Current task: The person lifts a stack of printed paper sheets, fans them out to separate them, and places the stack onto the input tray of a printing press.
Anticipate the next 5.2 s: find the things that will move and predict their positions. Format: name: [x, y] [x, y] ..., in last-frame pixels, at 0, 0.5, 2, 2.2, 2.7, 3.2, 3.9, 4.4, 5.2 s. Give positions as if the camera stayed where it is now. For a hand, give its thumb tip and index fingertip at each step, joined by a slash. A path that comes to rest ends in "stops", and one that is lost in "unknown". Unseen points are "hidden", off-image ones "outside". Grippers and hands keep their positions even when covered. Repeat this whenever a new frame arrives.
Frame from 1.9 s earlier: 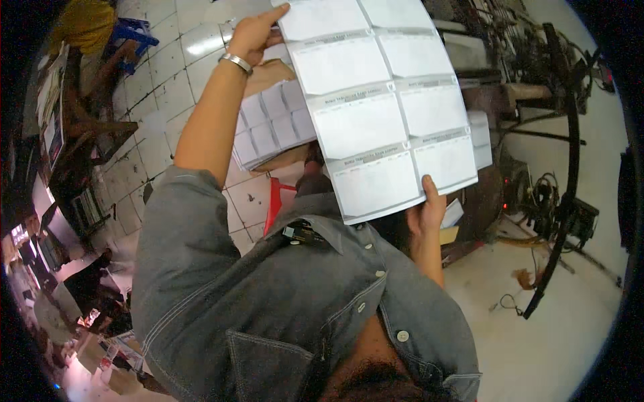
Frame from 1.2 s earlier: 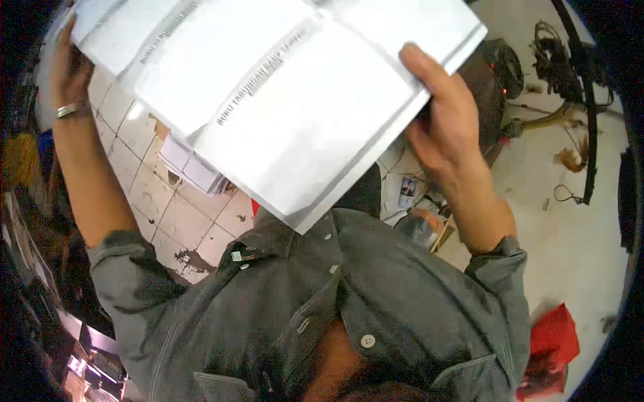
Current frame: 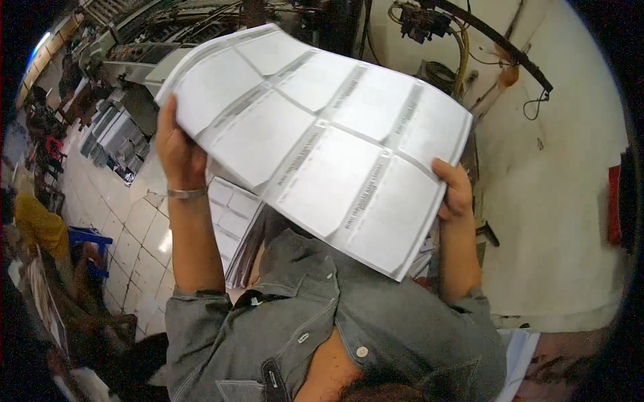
stack of printed paper sheets: [322, 126] [392, 175] [398, 181] [400, 182] [395, 184] [395, 178] [395, 182] stops
left hand: [169, 99]/[186, 85] [285, 116]/[293, 118] [304, 143]/[312, 145] [303, 144]/[310, 147] [308, 153]/[313, 155] [312, 149]/[317, 153] [316, 152]/[322, 155] [309, 165]/[308, 159] [335, 174]/[327, 169]
right hand: [436, 163]/[426, 146] [473, 213]/[466, 195] [468, 233]/[468, 219] [468, 230]/[470, 216] [453, 217]/[448, 215] [454, 215]/[449, 213] [453, 219]/[450, 218] stops

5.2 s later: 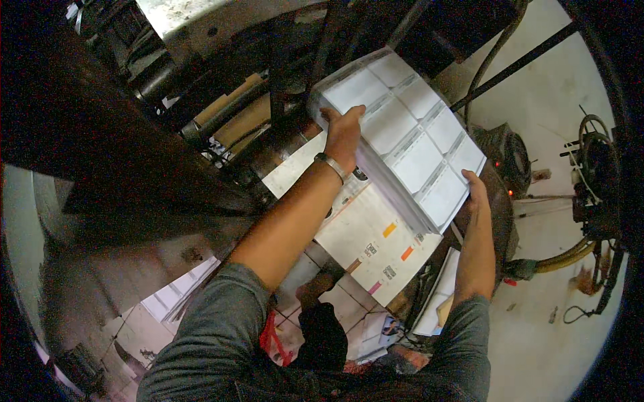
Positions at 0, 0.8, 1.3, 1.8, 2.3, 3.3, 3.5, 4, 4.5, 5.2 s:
stack of printed paper sheets: [411, 129] [404, 127] [404, 127] [400, 121] [400, 121] [403, 117] [400, 118] [410, 127] [416, 129] [416, 129]
tan wooden block: [444, 310] [444, 310] [444, 310] [444, 310] [475, 291] [457, 197] [456, 190] [463, 286] [457, 298] [457, 298]
left hand: [365, 111]/[348, 107] [341, 118]/[334, 113] [320, 118]/[314, 110] [325, 109]/[316, 106] [316, 107]/[309, 104] [319, 105]/[313, 105] [320, 108]/[313, 100] [329, 87]/[298, 78] [357, 119]/[342, 93] [360, 129]/[344, 99]
right hand: [464, 170]/[458, 172] [460, 167]/[457, 168] [457, 166]/[452, 166] [468, 270]/[486, 273] [458, 293]/[474, 290] [459, 204]/[456, 195] [456, 200]/[455, 190] [447, 295]/[462, 291] [430, 241]/[454, 226] [418, 213]/[440, 197]

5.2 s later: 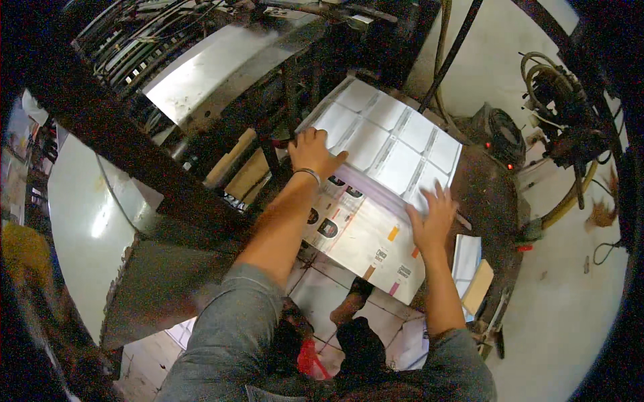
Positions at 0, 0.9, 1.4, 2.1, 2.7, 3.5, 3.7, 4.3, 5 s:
left hand: [342, 155]/[323, 135] [340, 155]/[323, 134] [339, 157]/[322, 136] [343, 155]/[326, 135] [369, 177]/[346, 139] [269, 366]/[253, 342] [251, 353]/[246, 338] [214, 356]/[213, 358] [210, 357]/[214, 358]
right hand: [409, 209]/[426, 190] [431, 146]/[447, 134] [332, 117]/[333, 107] [449, 168]/[463, 156] [439, 193]/[447, 213] [409, 238]/[413, 212] [123, 368]/[72, 308] [69, 286]/[59, 228] [66, 283]/[56, 228]

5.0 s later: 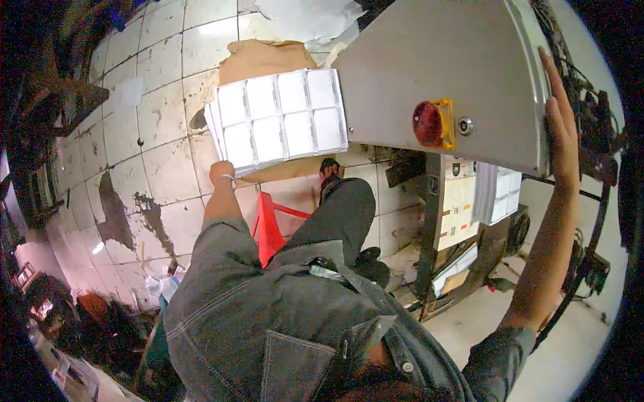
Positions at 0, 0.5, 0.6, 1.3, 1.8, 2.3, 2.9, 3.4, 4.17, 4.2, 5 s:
stack of printed paper sheets: [281, 117] [285, 119] [280, 119] [290, 122] [297, 117] [285, 114] [283, 111] [288, 107] outside outside hidden
left hand: [226, 163]/[226, 167] [227, 154]/[224, 162] [221, 154]/[222, 160] [245, 147]/[226, 139] [254, 149]/[233, 138] [270, 130]/[239, 143] [263, 133]/[263, 149] [266, 135]/[248, 143] [254, 42]/[233, 17] [251, 35]/[233, 6] unknown
right hand: [549, 98]/[546, 57] [556, 98]/[548, 60] [553, 94]/[546, 56] [548, 95]/[546, 61] [528, 68]/[530, 46] [555, 83]/[546, 53] [549, 74]/[539, 45] [552, 88]/[547, 55] [532, 100]/[542, 67] [532, 100]/[543, 68] unknown

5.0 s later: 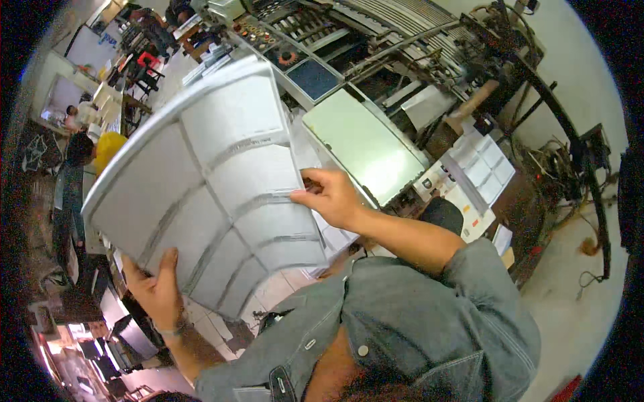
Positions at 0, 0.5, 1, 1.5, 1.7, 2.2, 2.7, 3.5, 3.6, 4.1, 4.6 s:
stack of printed paper sheets: [209, 186] [304, 108] [357, 106] [358, 108] [368, 94] [361, 93] [359, 95] [357, 105] [357, 103] [368, 100] [368, 96]
left hand: [170, 251]/[133, 231] [202, 142]/[181, 115] [273, 123]/[257, 101] [279, 113]/[273, 96] [285, 104]/[268, 90] [276, 119]/[257, 100] [272, 119]/[256, 103] [275, 116]/[268, 98] [281, 118]/[276, 102] [289, 118]/[288, 108] [290, 124]/[290, 109]
right hand: [295, 196]/[297, 183] [426, 124]/[417, 109] [443, 154]/[448, 126] [428, 129]/[440, 105] [436, 148]/[447, 128] [420, 160]/[431, 134] [422, 155]/[432, 132] [424, 157]/[435, 135] [422, 153]/[430, 132] [428, 162]/[442, 143] [422, 173]/[440, 149]

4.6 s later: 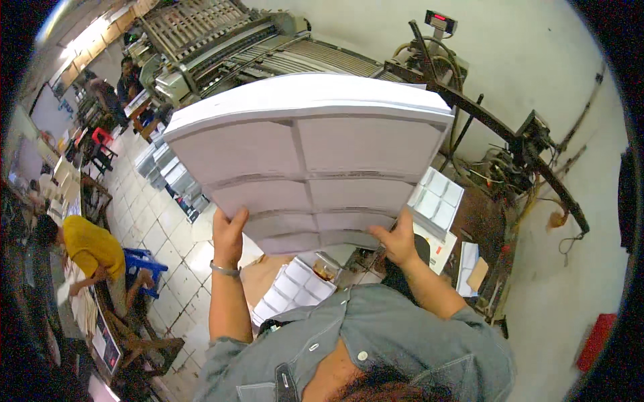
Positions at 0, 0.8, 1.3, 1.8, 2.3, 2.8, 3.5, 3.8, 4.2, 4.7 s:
stack of printed paper sheets: [307, 171] [300, 173] [308, 168] [315, 173] [316, 162] [332, 176] [325, 184] [325, 187] [335, 187] [339, 189]
left hand: [242, 210]/[240, 195] [238, 207]/[229, 186] [238, 202]/[235, 188] [246, 196]/[241, 180] [252, 191]/[249, 182] [265, 203]/[259, 191] [269, 206]/[262, 189] [273, 211]/[258, 187] [297, 253]/[264, 250] [278, 250]/[287, 240]
right hand: [370, 228]/[382, 202] [366, 226]/[380, 195] [378, 223]/[385, 209] [382, 224]/[393, 200] [381, 215]/[395, 194] [430, 184]/[466, 136] [350, 142]/[314, 95] [347, 154]/[325, 117] [328, 177]/[302, 135] [395, 107]/[363, 54]

